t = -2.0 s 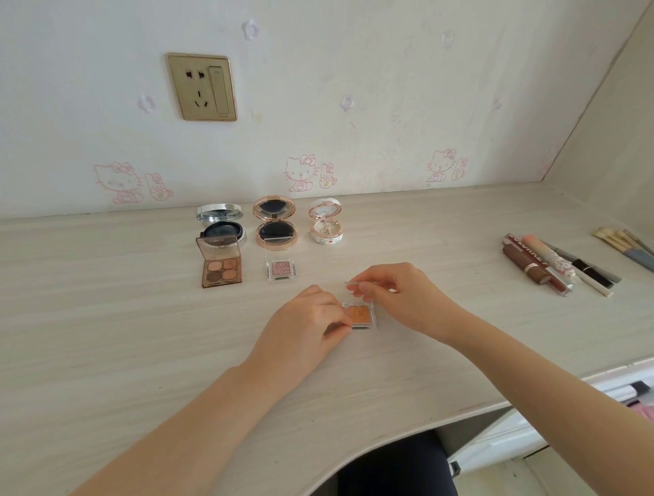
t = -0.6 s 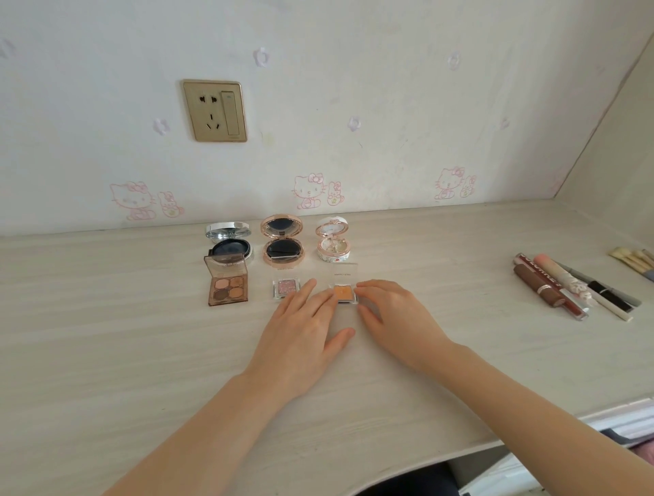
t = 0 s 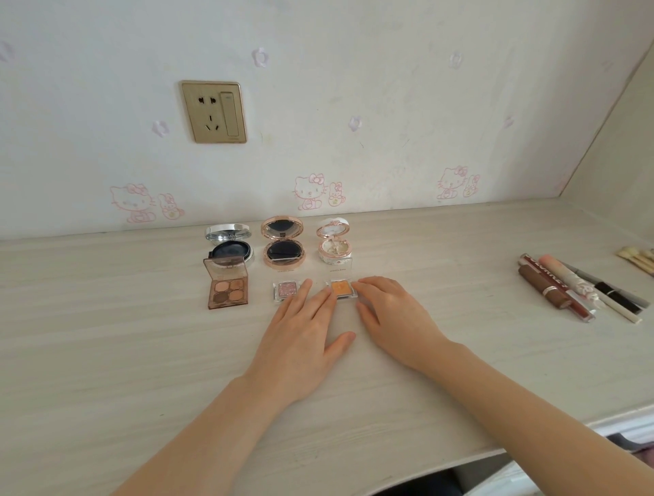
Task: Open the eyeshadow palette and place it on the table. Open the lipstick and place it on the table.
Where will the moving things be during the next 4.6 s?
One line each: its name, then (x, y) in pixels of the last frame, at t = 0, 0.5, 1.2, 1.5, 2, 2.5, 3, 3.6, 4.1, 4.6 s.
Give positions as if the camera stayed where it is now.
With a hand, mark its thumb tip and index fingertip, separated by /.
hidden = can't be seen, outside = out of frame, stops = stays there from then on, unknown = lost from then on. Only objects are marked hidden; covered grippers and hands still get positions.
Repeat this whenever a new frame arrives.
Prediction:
brown and rose-gold lipstick: (558, 298) (558, 298) (558, 298) (558, 298) (558, 298) (553, 295) (536, 293) (448, 299) (364, 328) (325, 342)
brown lipstick cap: (533, 278) (533, 278) (533, 278) (533, 278) (533, 278) (533, 278) (513, 275) (424, 272) (376, 295) (347, 336)
left hand: (351, 329)/(333, 282) (352, 328)/(343, 294) (454, 333)/(461, 315) (504, 316)/(511, 305) (523, 281)/(522, 260) (527, 277)/(529, 260) (513, 272)/(502, 255) (443, 289)/(447, 289) (377, 317)/(381, 315) (342, 341)/(337, 338)
right hand: (361, 300)/(352, 280) (371, 304)/(366, 278) (515, 332)/(503, 312) (577, 337)/(563, 320) (573, 309)/(570, 299) (561, 301)/(565, 295) (543, 303)/(541, 295) (443, 305)/(449, 296) (397, 310)/(377, 269) (350, 340)/(338, 324)

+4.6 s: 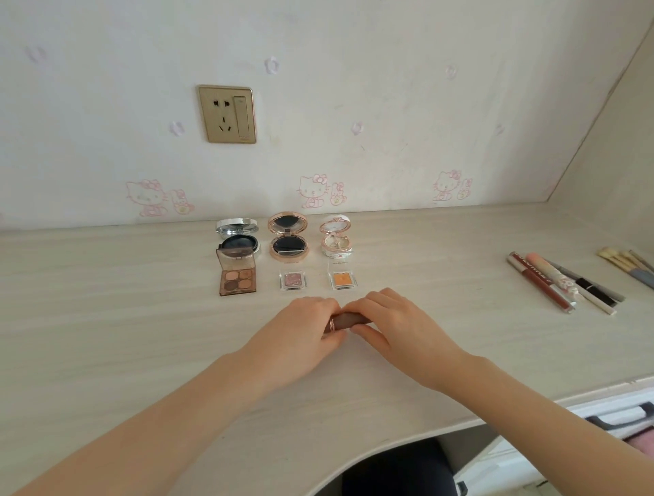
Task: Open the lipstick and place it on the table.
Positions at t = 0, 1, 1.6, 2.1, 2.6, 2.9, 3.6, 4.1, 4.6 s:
brown and rose-gold lipstick: (329, 325) (308, 315) (310, 305) (325, 309) (369, 272) (387, 226) (376, 226) stops
brown lipstick cap: (348, 320) (340, 309) (361, 293) (370, 301) (405, 271) (418, 244) (392, 232) (384, 231) (382, 232)
left hand: (344, 323)/(339, 322) (328, 326)/(317, 313) (310, 308)/(311, 312) (329, 318)/(327, 309) (369, 275)/(369, 271) (386, 231)/(386, 227) (375, 232)/(372, 224) (369, 235)/(368, 226) (370, 235)/(369, 227)
right hand: (351, 323)/(341, 309) (338, 318)/(337, 298) (359, 302)/(356, 287) (369, 306)/(362, 297) (401, 277)/(398, 261) (414, 250)/(412, 241) (388, 239)/(389, 230) (379, 241)/(381, 230) (379, 242)/(381, 230)

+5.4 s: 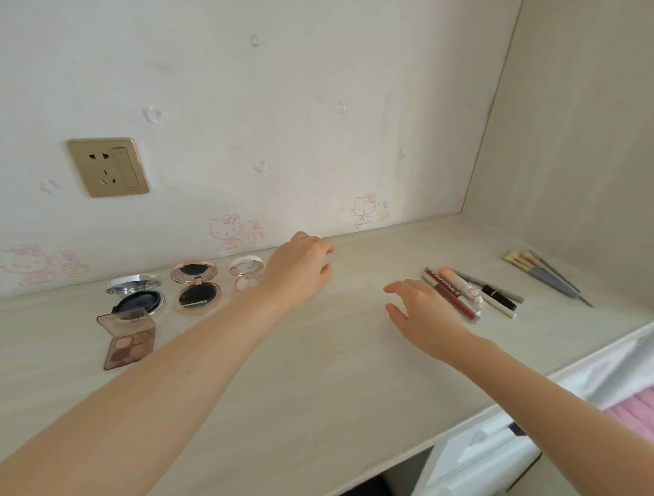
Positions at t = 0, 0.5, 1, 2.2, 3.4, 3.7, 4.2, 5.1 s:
black lipstick: (488, 290) (488, 290) (488, 290) (476, 272) (252, 356) (224, 370) (231, 366) (215, 359)
black lipstick cap: (503, 301) (503, 301) (503, 301) (494, 278) (273, 352) (242, 366) (240, 362) (254, 347)
left hand: (324, 259)/(330, 246) (401, 296)/(407, 286) (457, 288)/(466, 284) (476, 273)/(479, 269) (256, 360)/(254, 355) (239, 372)/(235, 352) (230, 372)/(227, 371) (209, 362)/(222, 364)
right hand: (388, 300)/(385, 284) (471, 321)/(465, 305) (517, 302)/(514, 292) (500, 279)/(496, 276) (280, 352)/(271, 339) (252, 367)/(244, 357) (245, 368)/(234, 354) (260, 355)/(247, 341)

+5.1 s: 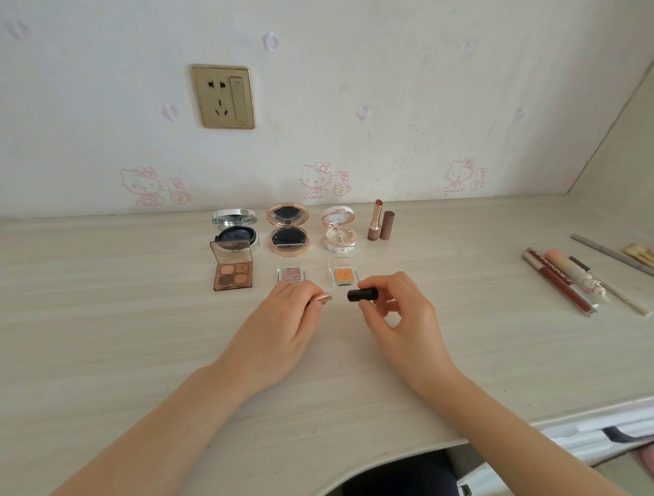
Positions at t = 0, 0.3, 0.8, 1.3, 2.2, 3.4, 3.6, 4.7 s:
black lipstick: (320, 299) (321, 296) (336, 299) (383, 243) stops
black lipstick cap: (363, 295) (359, 299) (374, 283) (413, 252) (396, 242) stops
left hand: (320, 300)/(326, 304) (317, 301)/(331, 302) (344, 303)/(341, 301) (391, 243)/(386, 238) (385, 240)/(377, 233) (382, 229)/(373, 224) (383, 222)/(378, 214) (539, 261)/(536, 255)
right hand: (363, 303)/(356, 287) (359, 307)/(353, 293) (372, 295)/(371, 269) (409, 256)/(412, 251) (399, 246)/(395, 239) (412, 250)/(416, 235) (433, 256)/(433, 240) (597, 305)/(589, 291)

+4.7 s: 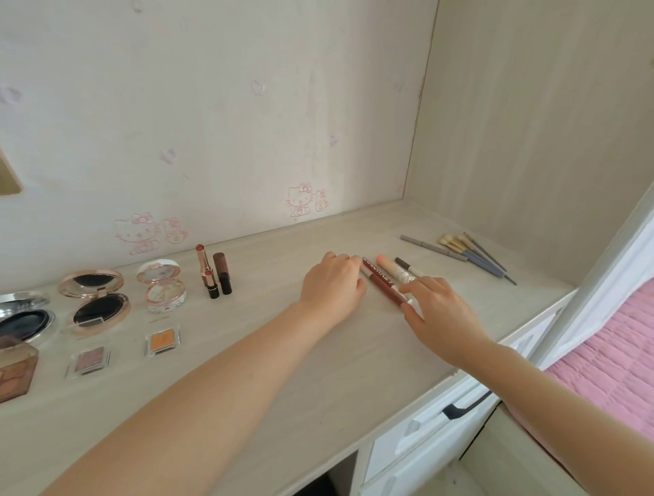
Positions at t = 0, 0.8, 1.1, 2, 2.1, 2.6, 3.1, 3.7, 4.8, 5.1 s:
pink lip gloss with white bunny cap: (396, 272) (399, 273) (402, 271) (306, 273) (287, 284) (187, 356) (155, 377) stops
left hand: (356, 273)/(357, 266) (384, 256)/(380, 252) (388, 251)/(387, 242) (279, 280)/(281, 267) (257, 292)/(259, 278) (171, 386)/(155, 377) (143, 409)/(122, 413) (125, 411)/(119, 409) (132, 405)/(138, 406) (127, 406)/(135, 402)
right hand: (406, 302)/(401, 290) (406, 276)/(413, 274) (411, 273)/(414, 271) (324, 276)/(317, 268) (304, 284)/(297, 276) (204, 340)/(194, 320) (169, 354)/(177, 319) (125, 378)/(157, 366) (134, 372)/(157, 351) (127, 376)/(147, 346)

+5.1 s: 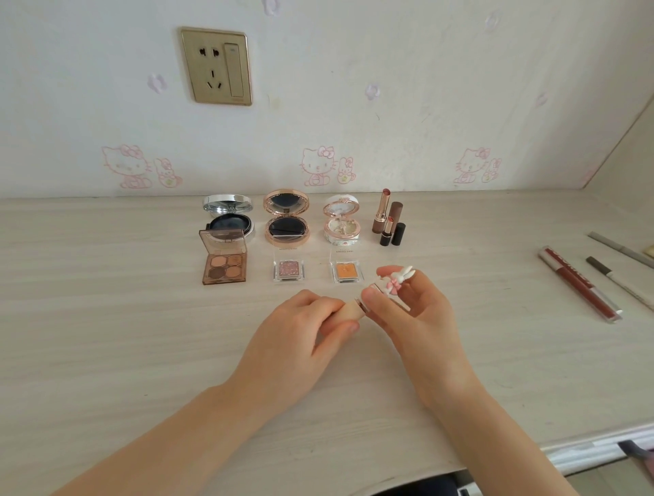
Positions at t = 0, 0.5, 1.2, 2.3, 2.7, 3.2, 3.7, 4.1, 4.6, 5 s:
pink lip gloss with white bunny cap: (368, 302) (364, 298) (365, 299) (365, 298) (373, 298) (397, 303) (411, 293) (397, 287) (398, 286) (405, 287)
left hand: (355, 321)/(349, 319) (354, 319)/(347, 318) (354, 319)/(348, 313) (354, 322)/(346, 310) (363, 330)/(350, 319) (396, 344)/(385, 303) (430, 347)/(431, 314) (417, 313)/(422, 295) (423, 314)/(428, 292) (427, 319)/(437, 291)
right hand: (363, 295)/(373, 273) (366, 297)/(381, 261) (370, 295)/(383, 264) (378, 288)/(386, 268) (387, 277)/(400, 262) (413, 271)/(419, 256) (403, 259)/(406, 252) (382, 260)/(386, 258) (381, 263)/(388, 263) (398, 254)/(403, 247)

